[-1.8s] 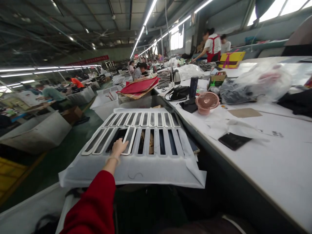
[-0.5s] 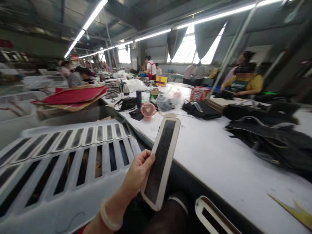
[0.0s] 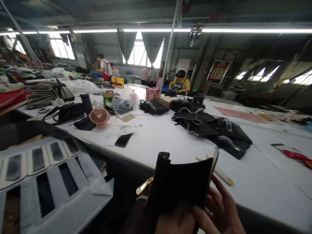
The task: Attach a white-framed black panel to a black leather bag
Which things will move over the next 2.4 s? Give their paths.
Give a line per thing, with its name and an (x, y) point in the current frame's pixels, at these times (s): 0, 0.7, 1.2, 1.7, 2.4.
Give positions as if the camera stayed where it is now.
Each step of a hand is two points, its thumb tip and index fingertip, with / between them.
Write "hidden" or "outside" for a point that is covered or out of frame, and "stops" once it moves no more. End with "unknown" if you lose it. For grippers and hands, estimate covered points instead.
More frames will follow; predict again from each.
white-framed black panel: (155, 182) (231, 192) (216, 187) (220, 191) (206, 193)
black leather bag: hidden (197, 199) (189, 197) (191, 199) (188, 210)

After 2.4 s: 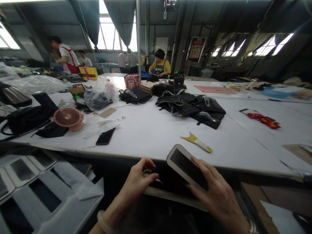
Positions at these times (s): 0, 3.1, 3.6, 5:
white-framed black panel: (189, 170) (166, 182) (164, 185) (159, 189)
black leather bag: (173, 190) (169, 202) (161, 208) (154, 204)
right hand: (193, 180)/(194, 159) (183, 189)/(174, 173) (176, 188)/(168, 180) (162, 197)/(151, 183)

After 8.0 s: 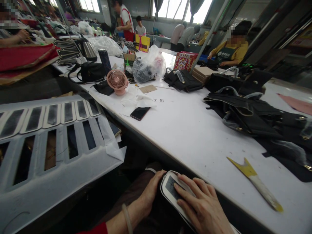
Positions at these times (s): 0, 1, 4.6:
white-framed black panel: (188, 202) (187, 201) (200, 216)
black leather bag: (175, 216) (176, 212) (187, 221)
right hand: (181, 198)/(174, 185) (182, 202)/(163, 187) (166, 190)/(160, 190)

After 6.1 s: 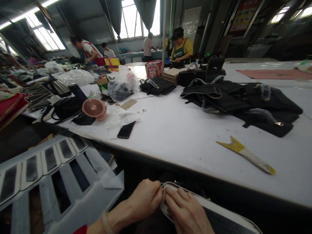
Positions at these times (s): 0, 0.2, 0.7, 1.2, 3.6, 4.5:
white-framed black panel: (209, 215) (210, 215) (216, 222) (222, 224) (212, 215) (206, 216)
black leather bag: (202, 221) (203, 225) outside outside (215, 232) outside
left hand: (163, 188)/(156, 201) (163, 188)/(156, 199) (168, 201)/(158, 216) (165, 204)/(161, 221) outside outside
right hand: (177, 207)/(163, 196) (175, 209)/(161, 198) (175, 203)/(164, 201) (174, 204)/(165, 201) (274, 233)/outside (263, 228)/(255, 233)

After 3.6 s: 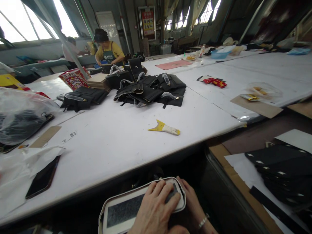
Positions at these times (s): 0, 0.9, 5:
left hand: outside/(182, 194) outside/(184, 195) (174, 202)/(183, 193)
right hand: (181, 177)/(178, 186) (175, 179)/(175, 186) unknown

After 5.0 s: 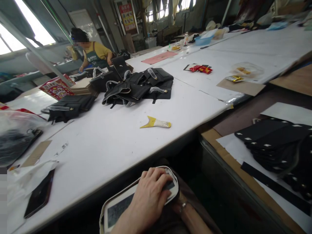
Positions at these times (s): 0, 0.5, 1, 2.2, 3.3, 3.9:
left hand: (168, 193)/(175, 183) (170, 193)/(177, 185) (168, 195)/(176, 183) (175, 215)/(170, 185) (168, 216)/(168, 193) (169, 217)/(168, 194)

